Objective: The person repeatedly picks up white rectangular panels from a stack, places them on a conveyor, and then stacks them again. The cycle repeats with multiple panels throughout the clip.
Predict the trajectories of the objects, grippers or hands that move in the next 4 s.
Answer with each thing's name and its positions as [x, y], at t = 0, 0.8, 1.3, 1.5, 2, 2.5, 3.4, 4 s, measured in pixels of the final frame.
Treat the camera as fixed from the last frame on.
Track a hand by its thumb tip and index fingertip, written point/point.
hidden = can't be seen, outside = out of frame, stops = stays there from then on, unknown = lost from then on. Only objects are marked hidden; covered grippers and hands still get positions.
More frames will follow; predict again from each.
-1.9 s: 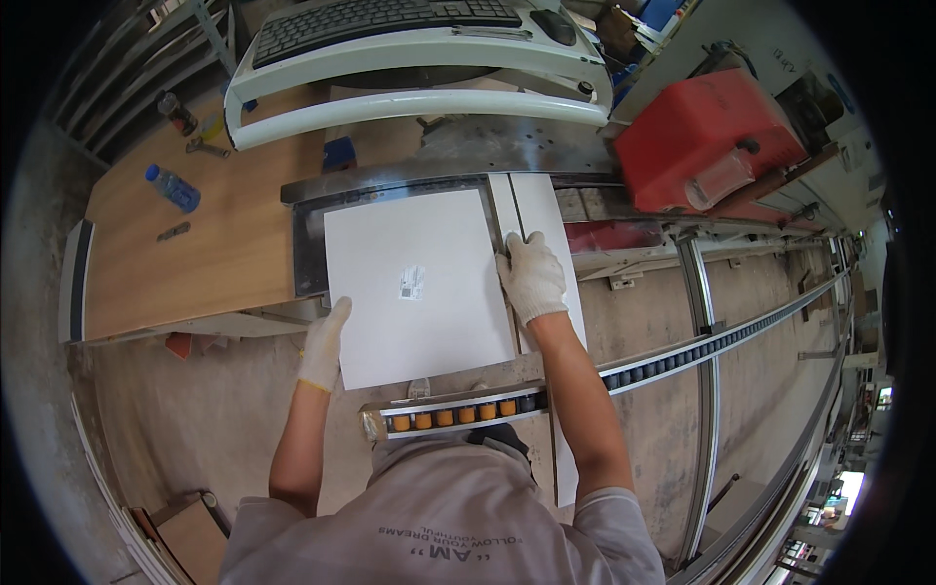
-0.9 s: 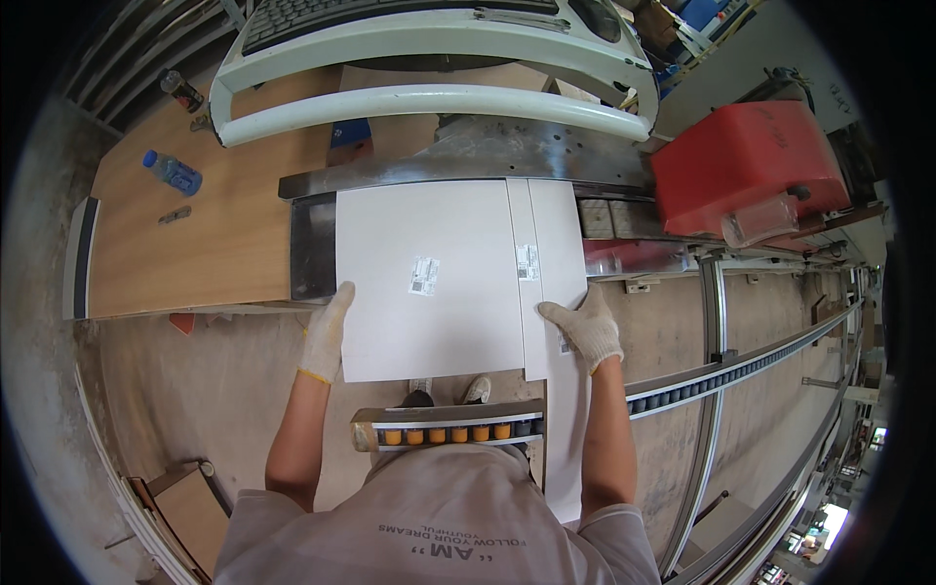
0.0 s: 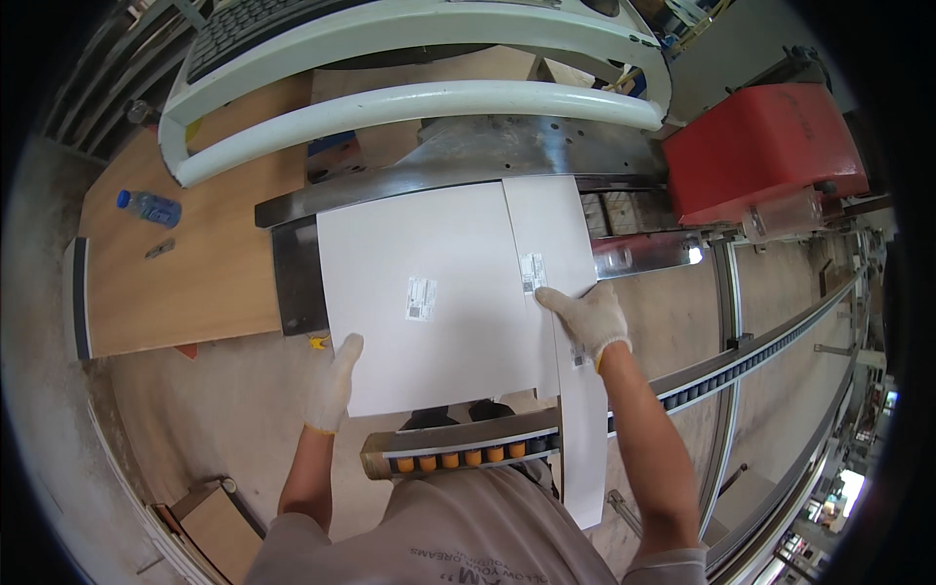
long narrow white strip: [578, 348] [576, 339] [573, 347] [574, 338] [572, 327] [568, 328] [578, 329] [577, 343]
left hand: [357, 338]/[363, 330] [345, 336]/[355, 328] [341, 337]/[352, 324] [342, 332]/[355, 324] [346, 323]/[360, 326] [350, 316]/[332, 314] [513, 255]/[515, 221] [514, 255]/[506, 245]
right hand: [544, 298]/[591, 295] [528, 259]/[566, 291] [538, 326]/[578, 302] [540, 320]/[578, 293] [531, 294]/[569, 293] [520, 266]/[558, 292] [546, 291]/[577, 300] [543, 297]/[573, 307]

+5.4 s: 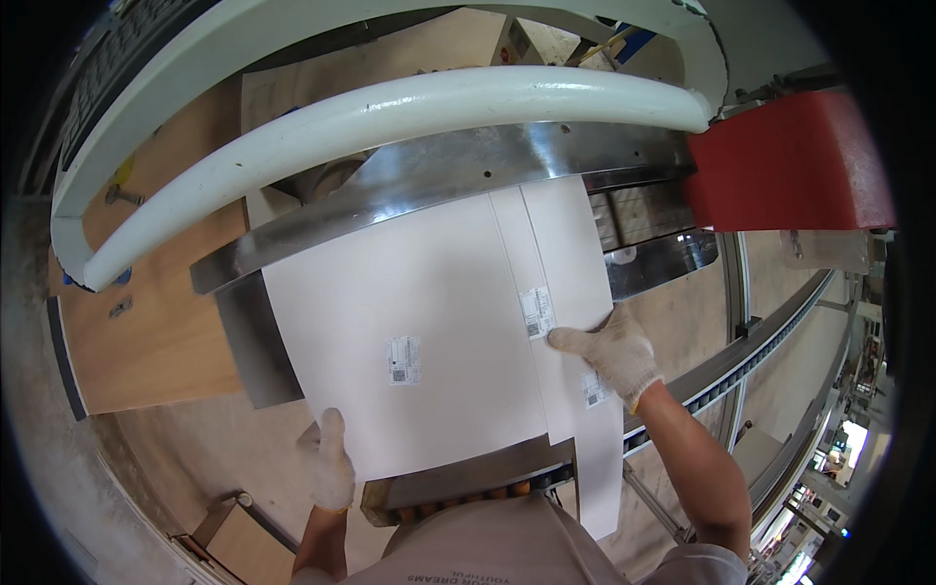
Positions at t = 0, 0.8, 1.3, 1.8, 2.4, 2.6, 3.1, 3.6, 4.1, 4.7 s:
square white panel: [402, 344] [443, 328] [577, 305] [706, 337] [745, 304] [756, 299] [774, 280] hidden hidden hidden
short narrow white strip: [535, 314] [572, 305] [672, 286] [743, 308] [763, 292] [773, 284] [793, 279] hidden hidden hidden
long narrow white strip: [589, 366] [614, 355] [668, 341] [718, 336] [736, 305] [741, 296] [779, 315] [779, 315] hidden hidden
left hand: [330, 412]/[346, 404] [368, 402]/[384, 392] [525, 371]/[520, 360] [695, 371]/[674, 368] [741, 322]/[725, 333] [755, 313]/[738, 321] [769, 288]/[749, 300] [771, 431]/[768, 424] outside outside
right hand: [549, 336]/[585, 326] [588, 330]/[609, 326] [685, 300]/[693, 308] [753, 314]/[751, 318] [774, 289]/[769, 284] [782, 283]/[777, 280] [789, 355]/[799, 344] [698, 570]/[694, 575] outside outside

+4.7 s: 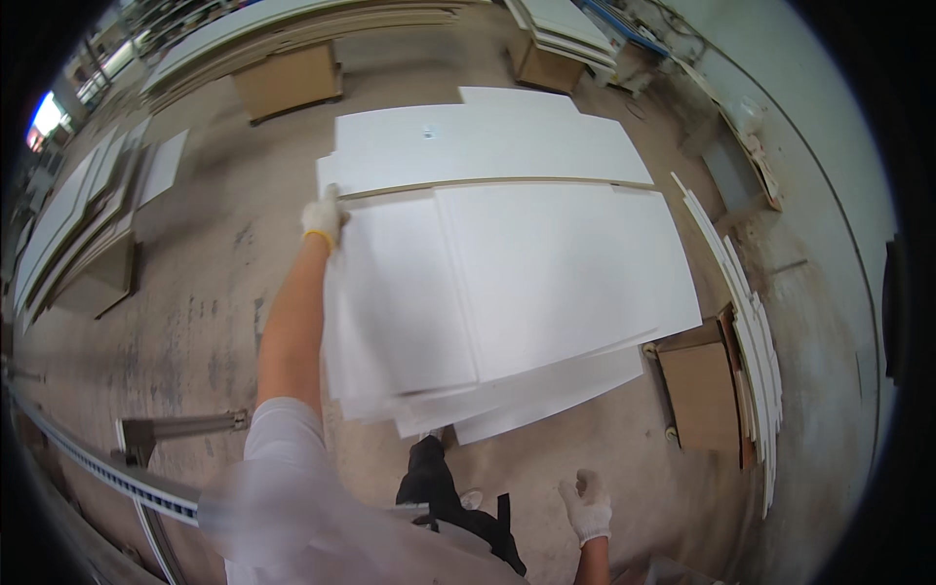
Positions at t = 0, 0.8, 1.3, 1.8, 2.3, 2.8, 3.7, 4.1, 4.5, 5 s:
long wide white panel: [490, 146] [539, 262] [619, 359] [611, 369] hidden hidden outside stops
left hand: [341, 189]/[341, 209] [513, 432]/[502, 448] [598, 406]/[566, 409] [603, 546]/[573, 533] outside outside outside [636, 563]/[621, 558] [670, 527]/[654, 521] [701, 372]/[702, 359]
right hand: [560, 485]/[580, 471] [531, 386]/[511, 387] [651, 449]/[644, 458] [669, 463]/[677, 445] outside outside outside outside outside [719, 483]/[717, 488]

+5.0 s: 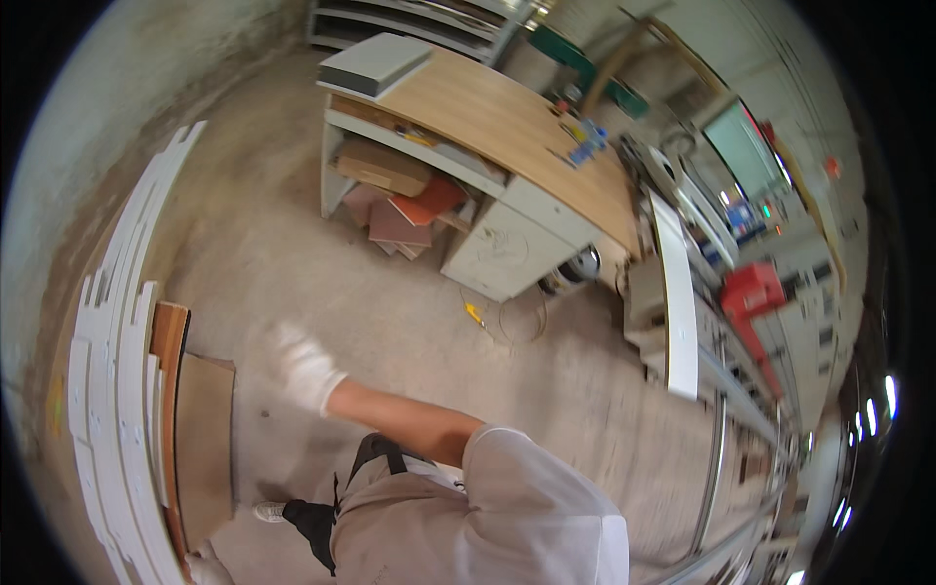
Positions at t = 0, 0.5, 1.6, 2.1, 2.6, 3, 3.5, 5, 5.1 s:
bundle of long white strips: [142, 424] [142, 424] [145, 447] [151, 429] [145, 436] [121, 429] [102, 424] [727, 414] [743, 448]
left hand: [202, 543]/[196, 557] [130, 514]/[107, 508] [127, 526]/[107, 522] [128, 535]/[111, 530] [123, 537]/[108, 529] [122, 548]/[109, 541] [118, 575]/[108, 573] [605, 425]/[603, 416] [636, 427]/[633, 416]
right hand: [272, 380]/[275, 363] [165, 508]/[165, 482] [129, 492]/[141, 483] [115, 459]/[140, 458] [108, 463]/[131, 448] [88, 454]/[107, 443] [74, 466]/[84, 458] [717, 416]/[716, 412] [729, 423]/[731, 421]

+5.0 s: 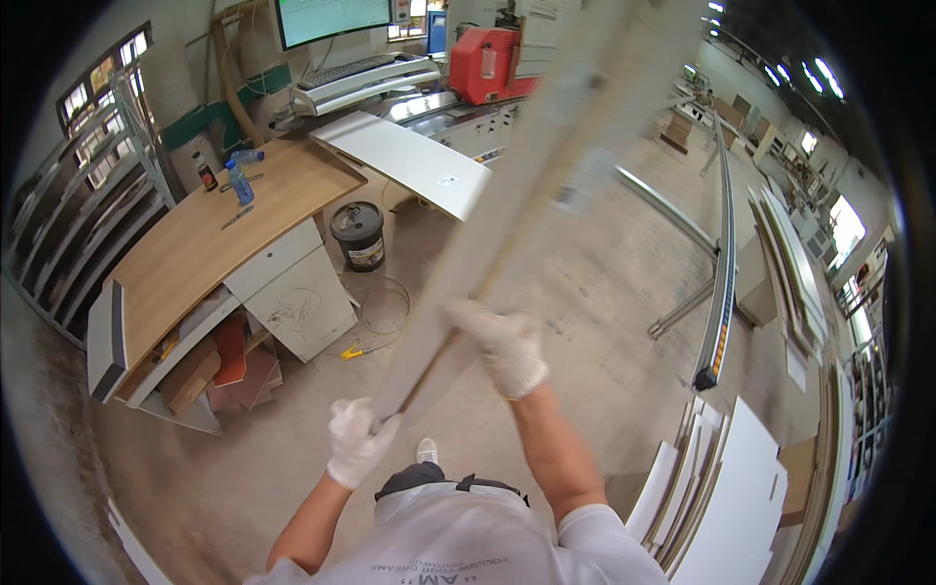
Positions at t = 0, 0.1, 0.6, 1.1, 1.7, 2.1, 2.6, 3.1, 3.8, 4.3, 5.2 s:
long wide white panel: [402, 158] [402, 158] [402, 158] [429, 174] [432, 175] [434, 174] [445, 176] [455, 171] [457, 174] [459, 178] [455, 198]
bundle of long white strips: [519, 219] [581, 219] [692, 217] [655, 185] [585, 144] [570, 168] [573, 157] [556, 158] [550, 144] [550, 138] [566, 176]
left hand: [395, 422]/[375, 428] [430, 376]/[409, 381] [485, 223]/[468, 240] [392, 168]/[384, 189] [387, 162]/[383, 181] [391, 159]/[382, 183] [396, 155]/[383, 181] [409, 155]/[398, 180] [407, 156]/[400, 179] [411, 157]/[404, 181] [408, 163]/[399, 187]
right hand: [447, 316]/[450, 300] [490, 280]/[495, 267] [679, 215]/[694, 206] [648, 179]/[665, 181] [579, 181]/[580, 179] [579, 218]/[572, 222] [584, 209]/[581, 211] [576, 203]/[575, 204] [584, 174]/[584, 174] [579, 158]/[577, 161] [581, 183]/[577, 188]

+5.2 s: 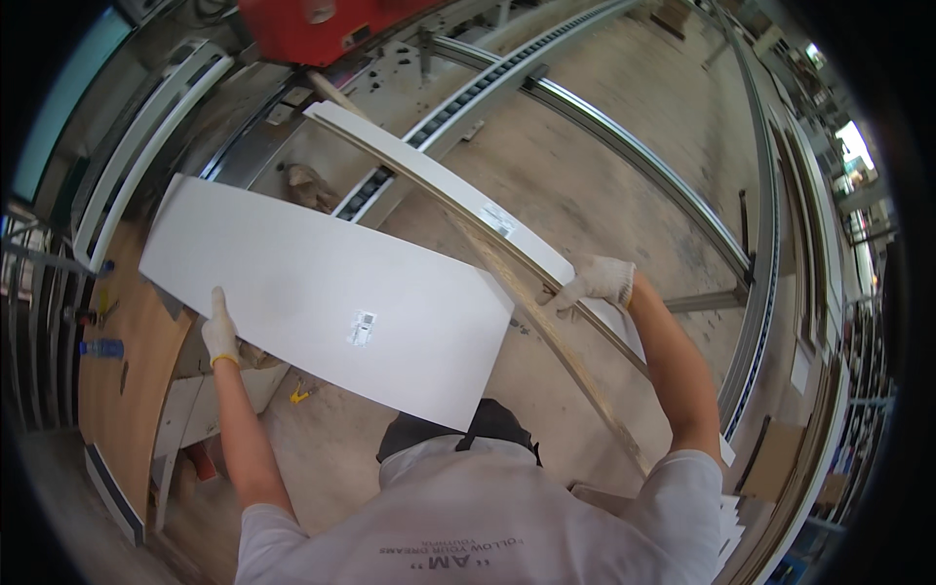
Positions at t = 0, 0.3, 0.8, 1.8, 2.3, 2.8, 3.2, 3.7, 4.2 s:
long wide white panel: [319, 292] [337, 312] [324, 305] [305, 287] [305, 305] [311, 301] [312, 302] [318, 293] [317, 302]
bundle of long white strips: [526, 263] [572, 319] [529, 285] [478, 241] [445, 249] [453, 249] [440, 243] [436, 244] [449, 241]
left hand: [217, 284]/[231, 307] [228, 311]/[239, 321] [225, 293]/[238, 323] [212, 287]/[225, 321] [216, 301]/[230, 331] [221, 292]/[235, 326] [224, 293]/[236, 327] [189, 260]/[196, 292] [210, 269]/[204, 291]
right hand: [559, 305]/[550, 291] [535, 323]/[539, 301] [531, 318]/[546, 295] [558, 341]/[557, 298] [533, 334]/[504, 308] [535, 323]/[509, 300] [519, 316]/[494, 289] [514, 321]/[490, 287] [524, 324]/[500, 297]

